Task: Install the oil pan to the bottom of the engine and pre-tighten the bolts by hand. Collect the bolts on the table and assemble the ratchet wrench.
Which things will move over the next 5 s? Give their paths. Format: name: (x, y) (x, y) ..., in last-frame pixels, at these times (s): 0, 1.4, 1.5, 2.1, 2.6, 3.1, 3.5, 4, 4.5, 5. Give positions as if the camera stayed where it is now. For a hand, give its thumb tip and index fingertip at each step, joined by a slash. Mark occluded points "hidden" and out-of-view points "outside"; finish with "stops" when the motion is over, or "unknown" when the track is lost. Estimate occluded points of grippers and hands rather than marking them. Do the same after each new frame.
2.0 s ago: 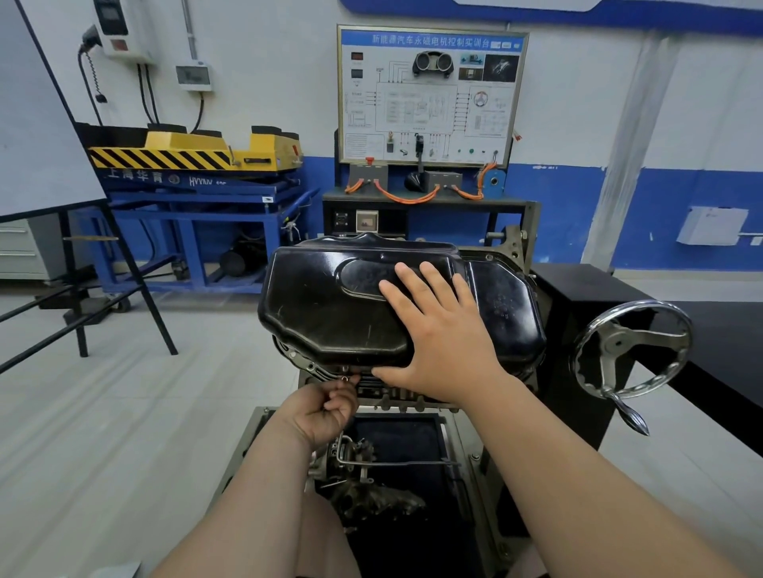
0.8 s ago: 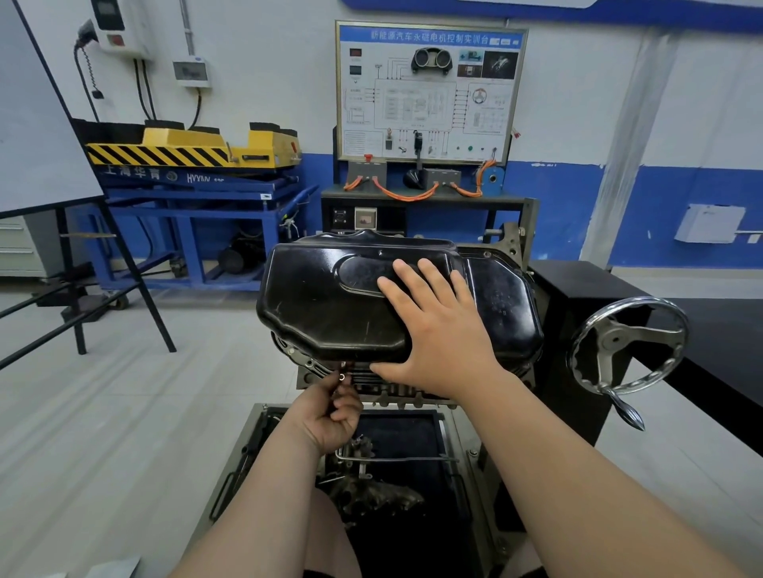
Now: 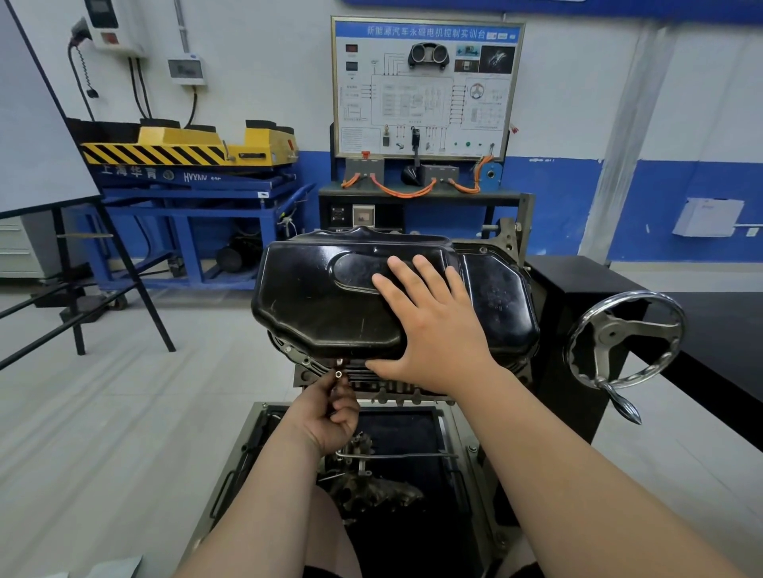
left hand: (340, 370)/(348, 380) (341, 368)/(348, 374) (343, 369)/(354, 370) (345, 368)/(355, 365) (341, 364)/(347, 370) (334, 374)/(357, 384) (490, 459)/(509, 427) outside outside outside
right hand: (367, 360)/(379, 270) (367, 357)/(382, 277) (366, 349)/(385, 276) (368, 344)/(388, 278) (367, 349)/(388, 283) (368, 358)/(388, 291) (507, 328)/(510, 322) outside outside outside

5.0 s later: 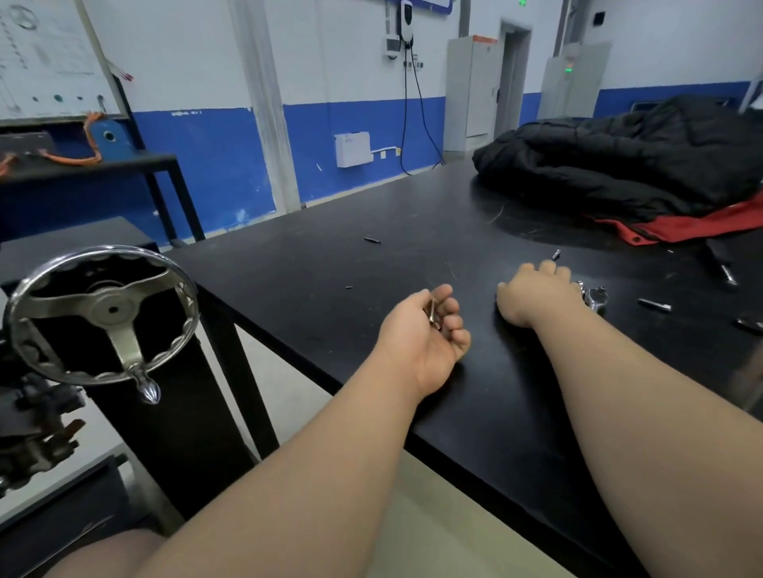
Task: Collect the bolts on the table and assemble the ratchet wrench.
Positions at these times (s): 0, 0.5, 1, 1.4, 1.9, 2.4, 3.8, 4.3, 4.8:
handful of silver bolts: (433, 315) (431, 323) (421, 318) (413, 315) (415, 324) (427, 324) (477, 346) (445, 340) (382, 314)
left hand: (428, 297)/(451, 291) (419, 292)/(446, 300) (398, 290)/(444, 280) (400, 282)/(415, 299) (399, 291)/(417, 308) (395, 289)/(438, 294) (505, 350)/(453, 345) (476, 338)/(440, 346) (415, 276)/(391, 325)
right hand: (503, 284)/(530, 270) (501, 294)/(511, 306) (402, 293)/(401, 300) (450, 301)/(492, 289) (470, 299)/(488, 322) (438, 232)/(439, 256) (501, 284)/(520, 288) (450, 343)/(449, 329) (476, 334)/(470, 338)

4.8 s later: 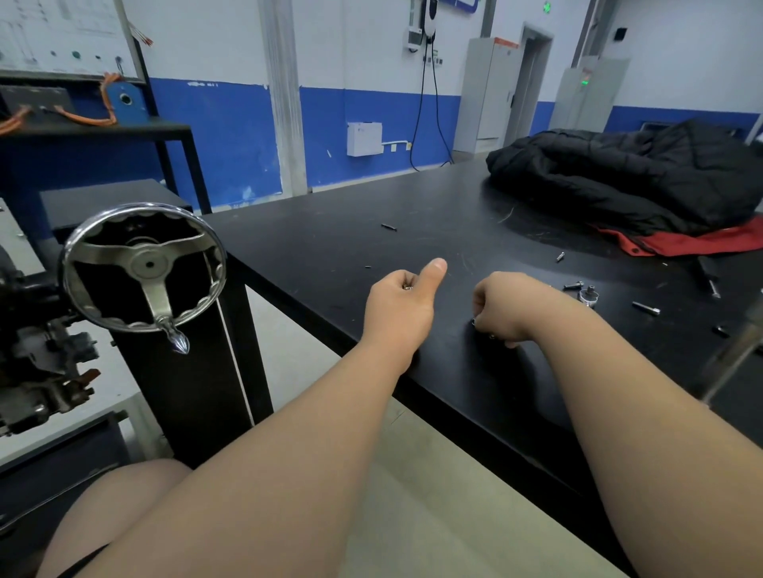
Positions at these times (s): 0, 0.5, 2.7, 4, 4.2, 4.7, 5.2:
handful of silver bolts: (408, 287) (446, 292) (436, 285) (430, 296) (427, 298) (427, 290) (427, 320)
red-handled ratchet wrench: (589, 298) (589, 298) (589, 298) (589, 298) (589, 298) (563, 316) (540, 333)
chrome extension bar with bit: (560, 298) (560, 298) (560, 298) (560, 298) (560, 298) (534, 302) (515, 305)
left hand: (440, 257)/(416, 298) (433, 259)/(455, 273) (431, 257)/(442, 258) (413, 266)/(431, 269) (414, 264)/(450, 250) (420, 258)/(431, 265) (424, 259)/(422, 284)
right hand: (485, 316)/(480, 320) (495, 288)/(488, 284) (563, 263)/(576, 264) (452, 227)/(445, 244) (420, 227)/(417, 243) (528, 264)/(557, 264) (523, 303)/(533, 306)

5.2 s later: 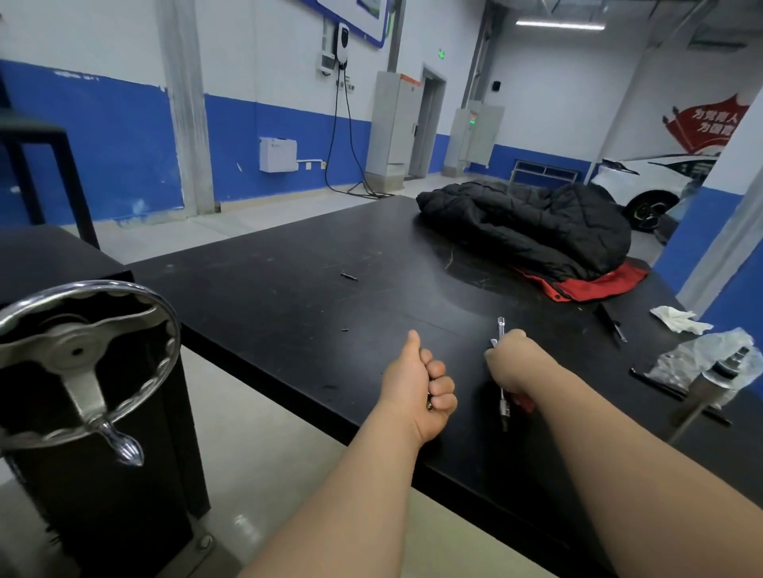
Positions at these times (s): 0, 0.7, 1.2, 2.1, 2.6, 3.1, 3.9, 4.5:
left hand: (416, 332)/(424, 362) outside unknown
right hand: (497, 362)/(503, 363) outside unknown

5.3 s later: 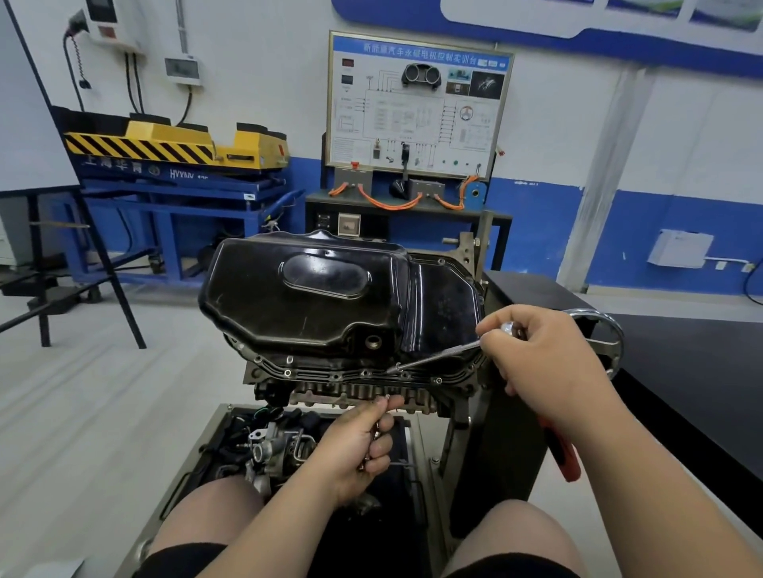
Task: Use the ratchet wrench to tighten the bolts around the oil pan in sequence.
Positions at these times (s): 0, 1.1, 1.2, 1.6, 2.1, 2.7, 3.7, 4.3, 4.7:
handful of silver bolts: (370, 446) (363, 425) (371, 427) (380, 425) (388, 432) (399, 423) (399, 415) (421, 415) (428, 411)
red-handled ratchet wrench: (547, 423) (560, 434) (564, 433) (571, 432) (502, 364) hidden (486, 380) (476, 422) (507, 289)
chrome extension bar with bit: (439, 355) (447, 360) (450, 362) (457, 363) (450, 380) (443, 387) hidden hidden (437, 355)
left hand: (384, 400)/(401, 403) (363, 372)/(372, 391) (371, 369)/(380, 390) (383, 365)/(389, 389) (405, 377)/(404, 402) (412, 377)/(417, 389) (413, 368)/(411, 379) (425, 356)/(429, 372) (421, 349)/(435, 365)
right hand: (484, 334)/(475, 341) (498, 338)/(483, 336) (502, 342)/(487, 341) (512, 343)/(495, 341) (473, 365)/(471, 367) (465, 394)/(460, 398) (425, 374)/(408, 343) (416, 360)/(455, 369) (450, 339)/(451, 333)

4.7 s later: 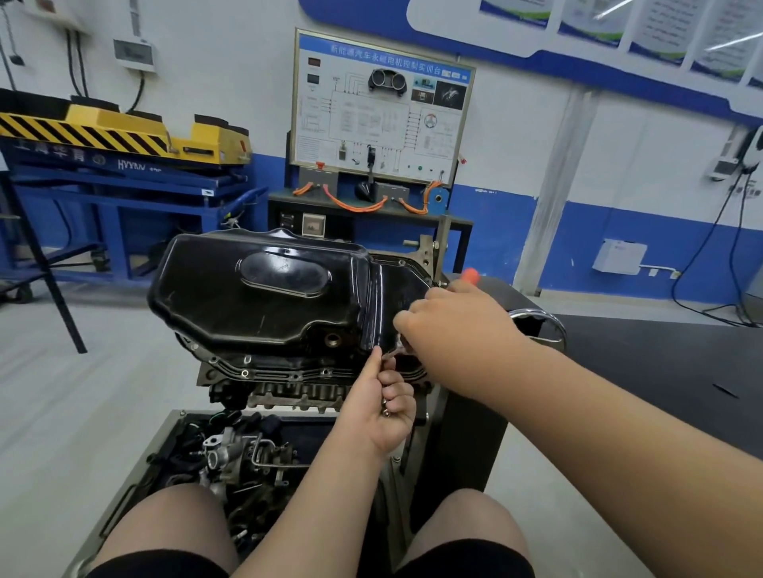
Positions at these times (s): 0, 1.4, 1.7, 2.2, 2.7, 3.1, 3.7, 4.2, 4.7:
red-handled ratchet wrench: (459, 288) (485, 301) (406, 421) (388, 434) (410, 425) (400, 348) (400, 425) (429, 423) (436, 418)
left hand: (380, 347)/(392, 362) (386, 345)/(394, 364) (385, 349)/(394, 365) (387, 352)/(393, 368) (389, 354)/(390, 370) (386, 345)/(399, 362) (403, 353)/(404, 364) (395, 354)/(400, 362) (395, 356)/(399, 364)
right hand: (405, 336)/(407, 330) (395, 341)/(402, 343) (368, 350)/(422, 363) (361, 359)/(417, 375) (370, 353)/(423, 372) (381, 351)/(418, 355) (378, 349)/(434, 368) (382, 355)/(429, 360) (376, 361)/(425, 357)

